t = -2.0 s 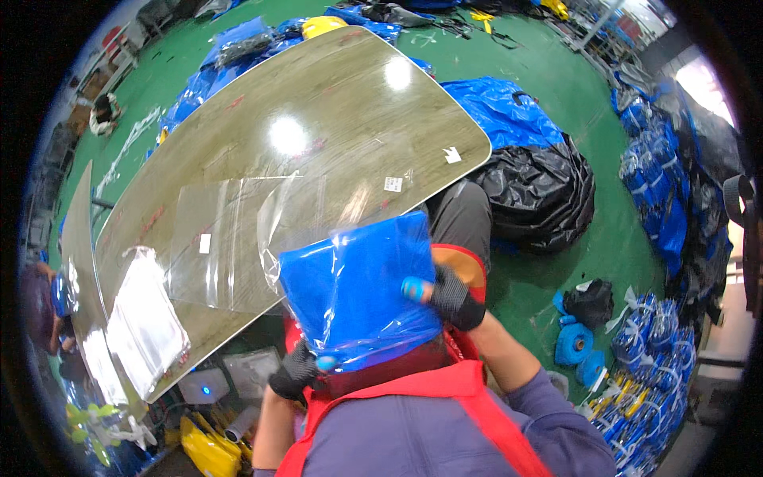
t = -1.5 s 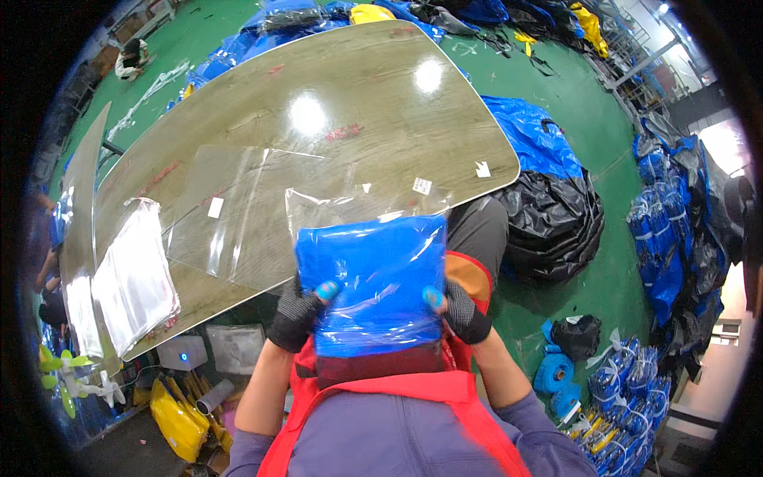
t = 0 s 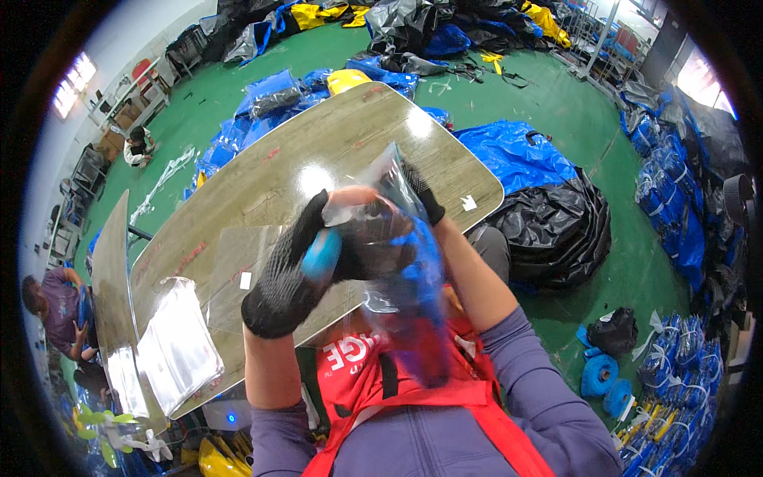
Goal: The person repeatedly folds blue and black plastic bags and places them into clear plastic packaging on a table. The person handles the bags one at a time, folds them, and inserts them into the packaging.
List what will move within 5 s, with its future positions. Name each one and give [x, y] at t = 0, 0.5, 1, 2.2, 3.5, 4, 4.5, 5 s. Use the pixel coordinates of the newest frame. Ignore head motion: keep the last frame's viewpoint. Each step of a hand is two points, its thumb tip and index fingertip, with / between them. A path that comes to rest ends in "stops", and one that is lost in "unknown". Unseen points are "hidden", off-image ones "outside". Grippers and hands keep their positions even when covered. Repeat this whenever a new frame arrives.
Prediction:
folded blue and black bag: [408, 280] [360, 332] [373, 324] [355, 342] [197, 173] stops
clear plastic packaging sleeve: [399, 262] [354, 309] [369, 304] [354, 336] [197, 173] stops
blue and black bag with handles: [534, 193] [534, 193] [534, 193] [534, 193] [529, 129] [401, 234] [362, 248] [361, 238]
left hand: [318, 221]/[333, 193] [303, 287]/[301, 277] [280, 236]/[295, 234] [271, 336]/[283, 323] [253, 172]/[287, 172] [214, 264]/[218, 228] [238, 365]/[224, 346] [250, 337]/[238, 314]
right hand: [405, 160]/[384, 170] [381, 228]/[367, 235] [330, 220]/[313, 210] [434, 290]/[410, 282] [549, 228]/[546, 234] [505, 232]/[522, 215] [502, 183]/[502, 176] [491, 150]/[497, 140]

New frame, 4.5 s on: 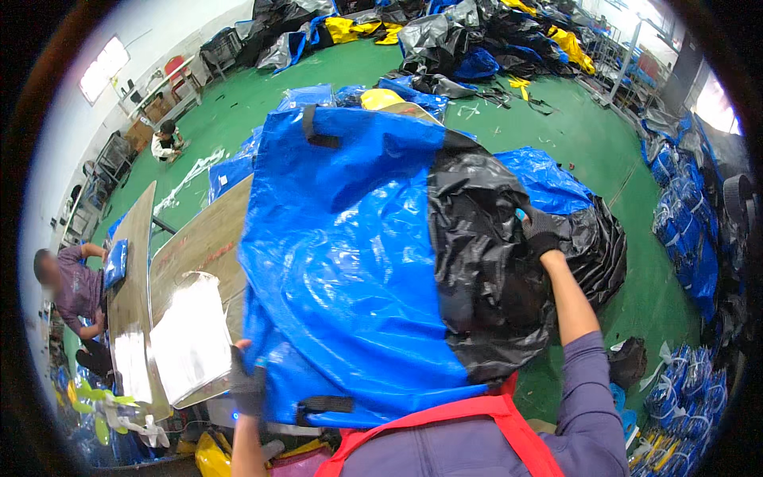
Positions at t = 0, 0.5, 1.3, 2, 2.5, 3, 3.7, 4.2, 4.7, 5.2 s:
blue and black bag with handles: [387, 262] [384, 251] [361, 239] [375, 234] [391, 240] [383, 245] [344, 265] [351, 240] [365, 232] [374, 210]
left hand: [253, 363]/[241, 343] [269, 336]/[260, 313] [261, 255]/[243, 239] [253, 233]/[232, 216] [409, 254]/[414, 223] [423, 278]/[419, 231] [237, 399]/[233, 397] [443, 370]/[466, 341] [237, 227]/[231, 231] [357, 209]/[352, 180]
right hand: [523, 209]/[524, 203] [515, 177]/[521, 168] [449, 136]/[465, 122] [513, 185]/[536, 203] [547, 197]/[544, 213] [544, 238]/[551, 234] [465, 260]/[450, 216] [403, 184]/[402, 158] [414, 188]/[404, 162] [425, 124]/[433, 117]

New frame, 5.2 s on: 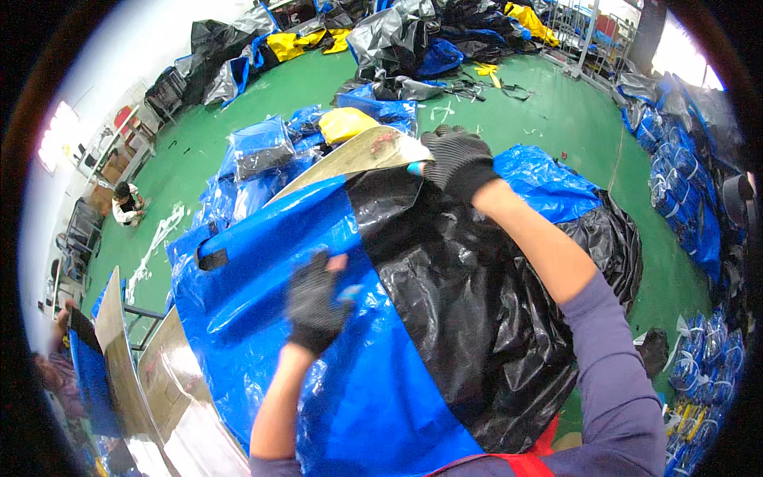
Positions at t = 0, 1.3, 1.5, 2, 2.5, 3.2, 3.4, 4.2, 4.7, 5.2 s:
blue and black bag with handles: [381, 322] [409, 363] [415, 360] [420, 348] [428, 361] [389, 348] [387, 355] [407, 347] [414, 340] [398, 349]
left hand: [351, 296]/[335, 260] [158, 350]/[143, 338] [236, 331]/[236, 315] [382, 294]/[365, 250] [437, 304]/[427, 262] [313, 441]/[311, 407] outside/[262, 474] [393, 364]/[366, 340] [396, 355]/[381, 338] [391, 348]/[377, 339]
right hand: [420, 165]/[427, 150] [461, 289]/[445, 286] [446, 281]/[427, 262] [477, 275]/[458, 251] [560, 392]/[535, 364] [470, 293]/[476, 279] [474, 297]/[484, 279] [549, 288]/[554, 255] [517, 257]/[531, 245] [523, 259]/[523, 240]

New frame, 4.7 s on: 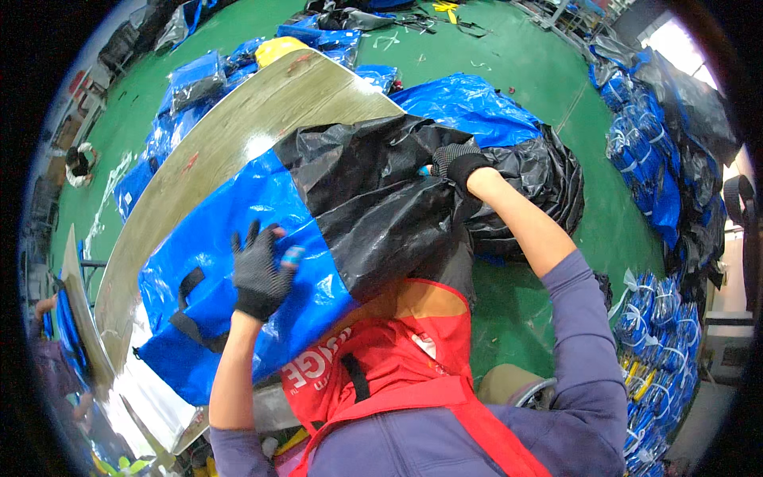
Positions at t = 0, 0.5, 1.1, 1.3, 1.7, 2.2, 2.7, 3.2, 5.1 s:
blue and black bag with handles: [312, 238] [296, 246] [300, 250] [295, 252] [300, 246] [301, 246] [289, 241] [290, 220] [254, 245]
left hand: [292, 252]/[278, 235] [290, 246]/[279, 239] [188, 331]/[172, 310] [238, 248]/[225, 213] [329, 249]/[345, 225] [342, 243]/[346, 217] [158, 348]/[170, 335] [174, 316]/[173, 320] [359, 254]/[376, 238]
right hand: [424, 163]/[443, 154] [424, 161]/[429, 145] [361, 222]/[346, 173] [359, 219]/[349, 168] [368, 209]/[365, 188] [349, 175]/[362, 152] [347, 165]/[364, 151] [339, 145]/[363, 137] [298, 213]/[275, 183]

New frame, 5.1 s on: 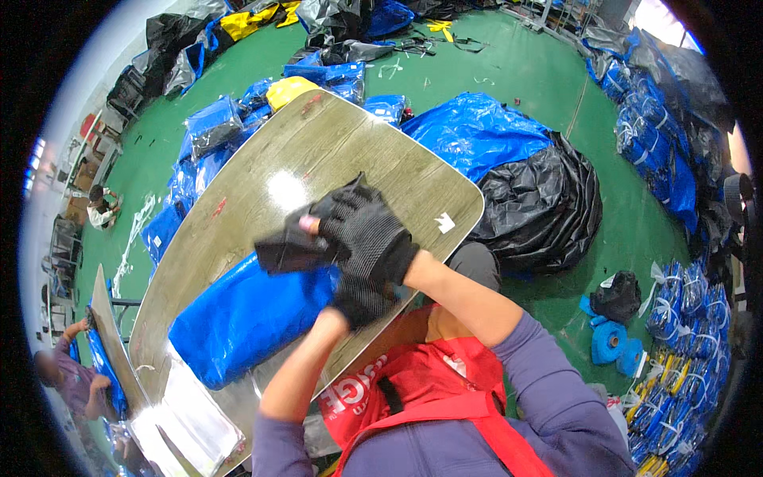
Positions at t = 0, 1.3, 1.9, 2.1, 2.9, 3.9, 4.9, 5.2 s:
blue and black bag with handles: [292, 286] [302, 282] [286, 286] [283, 285] [269, 282] [367, 266] [371, 276] [370, 288]
left hand: [392, 287]/[405, 270] [322, 296]/[301, 255] [314, 283]/[295, 249] [304, 267]/[291, 239] [185, 343]/[183, 336] [387, 300]/[377, 248] [363, 231]/[357, 204] [340, 255]/[349, 241]
right hand: [330, 253]/[307, 227] [264, 201]/[268, 196] [291, 301]/[267, 274] [313, 292]/[288, 252] [272, 284]/[262, 262] [359, 293]/[327, 285] [403, 294]/[390, 241] [440, 279]/[428, 242]

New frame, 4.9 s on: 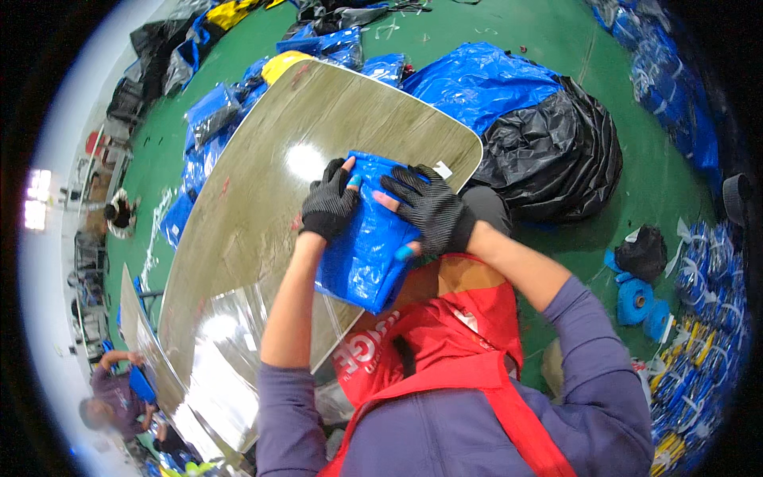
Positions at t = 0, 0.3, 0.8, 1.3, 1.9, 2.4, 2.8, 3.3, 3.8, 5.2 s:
blue and black bag with handles: [370, 233] [366, 244] [395, 273] [405, 320] [414, 221] [424, 266] [358, 354] [359, 351] [365, 352] [380, 348]
clear plastic packaging sleeve: [238, 328] [238, 328] [238, 328] [238, 328] [273, 305] [265, 313] [258, 325] [260, 294] [298, 281] [344, 315]
left hand: [359, 188]/[352, 162] [333, 214]/[346, 200] [313, 317]/[297, 296] [372, 274]/[348, 244] [342, 310]/[331, 294] [325, 291]/[320, 287] [318, 319]/[313, 317] [325, 332]/[314, 319] [299, 330]/[292, 319] [374, 393]/[369, 363]
right hand: [403, 248]/[383, 195] [436, 230]/[417, 191] [430, 258]/[425, 230] [427, 295]/[425, 270] [452, 194]/[450, 201] [452, 239]/[446, 220] [376, 286]/[386, 281] [351, 258]/[354, 254] [410, 315]/[406, 303] [416, 350]/[415, 304]

